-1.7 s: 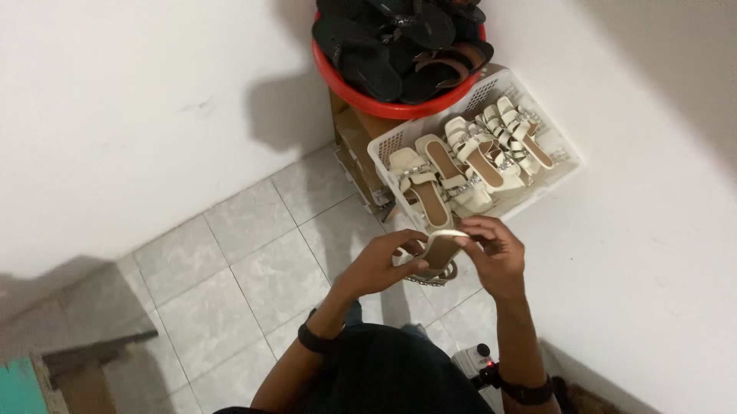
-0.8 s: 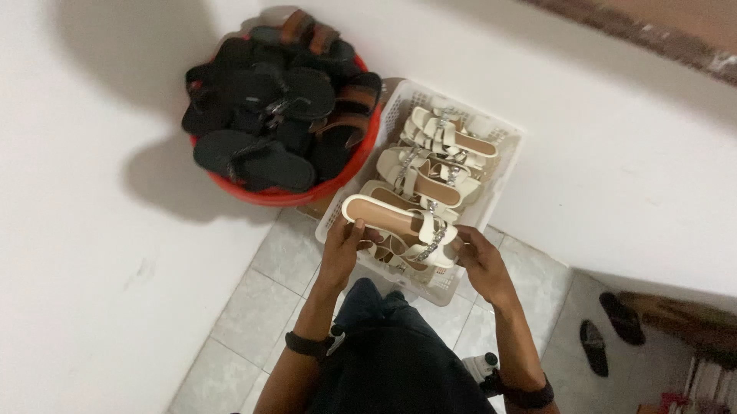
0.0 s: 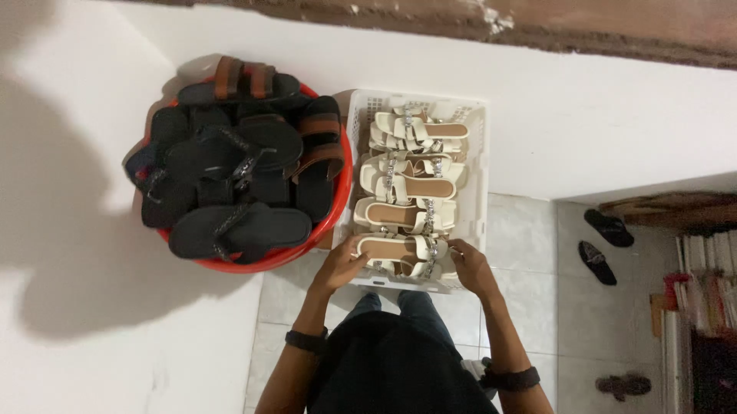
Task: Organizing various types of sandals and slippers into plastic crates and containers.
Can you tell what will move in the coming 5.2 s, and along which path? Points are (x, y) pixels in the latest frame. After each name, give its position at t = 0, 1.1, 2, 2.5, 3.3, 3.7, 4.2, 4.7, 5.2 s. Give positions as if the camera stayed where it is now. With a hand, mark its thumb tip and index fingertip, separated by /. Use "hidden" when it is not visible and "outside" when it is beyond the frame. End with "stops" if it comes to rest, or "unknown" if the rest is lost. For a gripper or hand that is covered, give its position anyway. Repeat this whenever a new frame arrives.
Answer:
cream slide sandal with silver chain: (400, 248) (402, 249) (407, 245) (440, 269) stops
left hand: (369, 254)/(363, 236) (367, 252)/(363, 229) (386, 258)/(377, 240) (486, 274)/(479, 237) outside outside outside outside outside
right hand: (454, 251)/(450, 242) (442, 265)/(453, 249) (437, 265)/(436, 236) (546, 299)/(555, 279) outside outside outside outside outside

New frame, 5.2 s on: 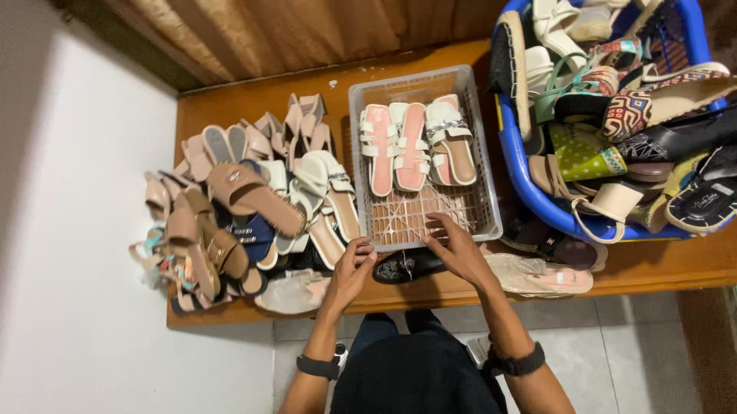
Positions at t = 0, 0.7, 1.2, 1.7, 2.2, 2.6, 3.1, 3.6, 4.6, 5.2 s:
cream slide sandal with silver chain: (411, 146) (411, 146) (418, 148) (393, 138) (357, 207) (341, 232) (299, 337) outside outside outside
left hand: (373, 255)/(368, 240) (382, 209)/(379, 199) (379, 213)/(379, 205) (378, 196)/(376, 185) (282, 210)/(336, 193) (311, 270)/(310, 236) outside/(256, 379) outside outside outside
right hand: (425, 239)/(429, 216) (423, 191)/(433, 187) (419, 178)/(423, 181) (410, 183)/(412, 182) (414, 190)/(404, 184) (386, 205)/(381, 201) (321, 278)/(309, 265) outside outside outside

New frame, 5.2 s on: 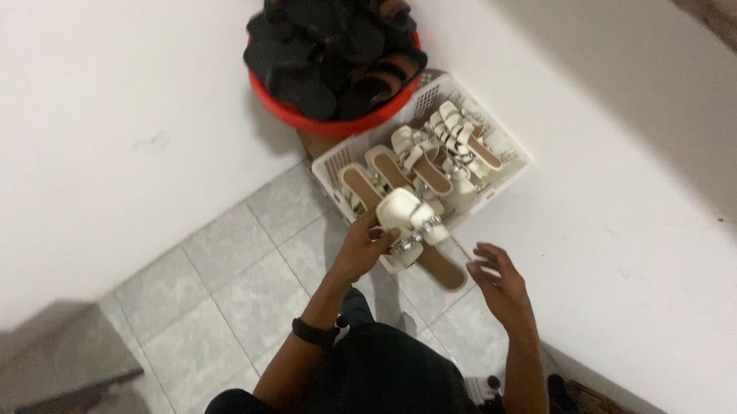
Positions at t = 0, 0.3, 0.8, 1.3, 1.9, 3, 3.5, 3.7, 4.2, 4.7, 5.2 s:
cream slide sandal with silver chain: (420, 238) (413, 185) (414, 180) (416, 179) (416, 169) (415, 181) (414, 178) (413, 183) (413, 183) (413, 183) hidden
left hand: (397, 231)/(395, 210) (385, 171)/(384, 149) (388, 154)/(392, 136) (393, 157)/(395, 140) (395, 159)/(401, 144) (394, 197)/(405, 177) (390, 194)/(405, 175) (394, 170)/(408, 154) (432, 213)/(452, 197) outside/(545, 407) outside
right hand: (471, 265)/(480, 244) (454, 231)/(459, 225) (449, 215)/(459, 209) (442, 213)/(455, 206) (442, 197)/(454, 191) (424, 216)/(435, 204) (420, 216)/(431, 207) (431, 213)/(448, 197) (472, 286)/(499, 280) outside outside

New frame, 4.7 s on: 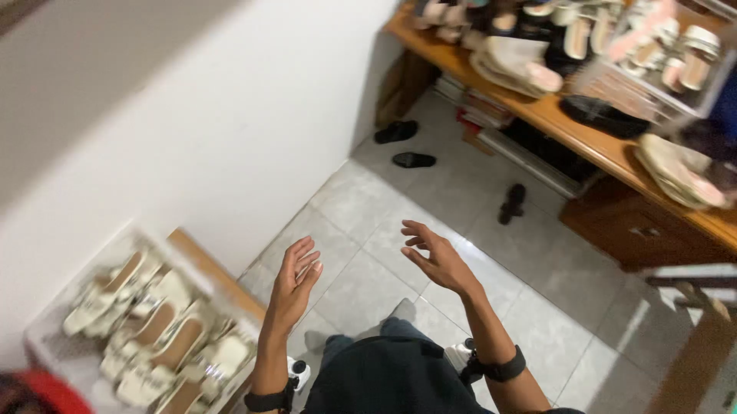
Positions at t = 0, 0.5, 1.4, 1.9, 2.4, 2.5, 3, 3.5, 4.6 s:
cream slide sandal with silver chain: (694, 58) (694, 58) (694, 58) (694, 58) (694, 58) (694, 58) (672, 28) outside (517, 57)
left hand: (320, 265)/(310, 238) (505, 186)/(500, 163) (608, 59)/(605, 47) (649, 21)/(644, 13) outside outside outside outside (508, 31)/(502, 30)
right hand: (402, 253)/(403, 225) (577, 213)/(584, 195) (678, 99)/(690, 88) (722, 36)/(727, 31) (713, 17)/(715, 17) (705, 22)/(708, 24) (693, 31)/(693, 32) outside (583, 37)/(565, 22)

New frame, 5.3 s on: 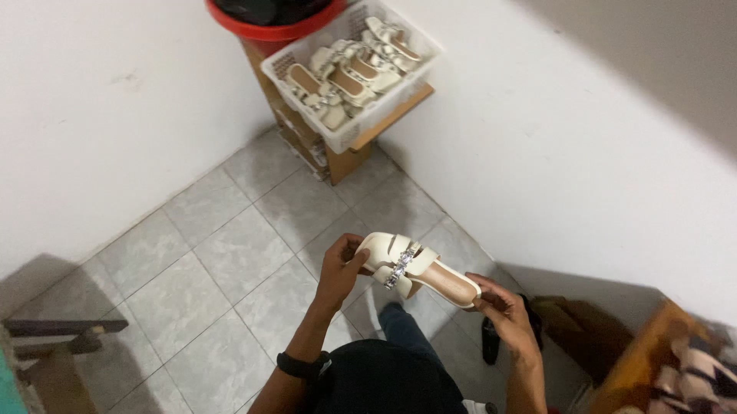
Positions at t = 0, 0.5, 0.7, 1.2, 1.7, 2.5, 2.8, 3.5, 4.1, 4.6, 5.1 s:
cream slide sandal with silver chain: (417, 270) (326, 182) (292, 148) (242, 100) (254, 43) (349, 40) (355, 41) (348, 32) (348, 32) hidden hidden
left hand: (367, 249)/(368, 245) (285, 205)/(285, 213) (263, 175)/(264, 174) (245, 105)/(250, 104) (238, 47)/(244, 51) (332, 37)/(332, 22) (341, 42)/(343, 30) (345, 54)/(353, 51) (300, 7)/(320, 28) (335, 139)/(360, 152) (394, 349)/(415, 365)
right hand: (474, 300)/(470, 277) (378, 164)/(372, 155) (319, 136)/(312, 127) (256, 98)/(258, 82) (301, 94)/(319, 88) (380, 76)/(391, 71) (381, 73)/(394, 70) (364, 54)/(378, 46) (343, 63)/(363, 72) (337, 218)/(367, 230) outside

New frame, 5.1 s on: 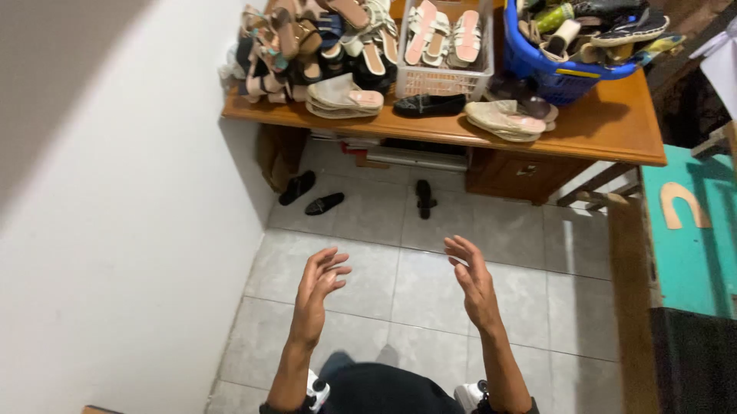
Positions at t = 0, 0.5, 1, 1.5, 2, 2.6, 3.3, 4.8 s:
cream slide sandal with silver chain: (420, 31) (420, 31) (420, 31) (420, 31) (420, 31) (429, 37) (429, 0) (353, 141)
left hand: (329, 274)/(335, 249) (385, 170)/(390, 159) (373, 78)/(377, 71) (390, 47)/(391, 43) (419, 37)/(418, 36) (436, 20)/(423, 26) outside (363, 182)/(351, 183)
right hand: (454, 268)/(452, 240) (479, 188)/(481, 175) (458, 86)/(463, 79) (452, 33)/(454, 31) (439, 19)/(442, 20) (439, 41)/(446, 39) outside (348, 91)/(342, 92)

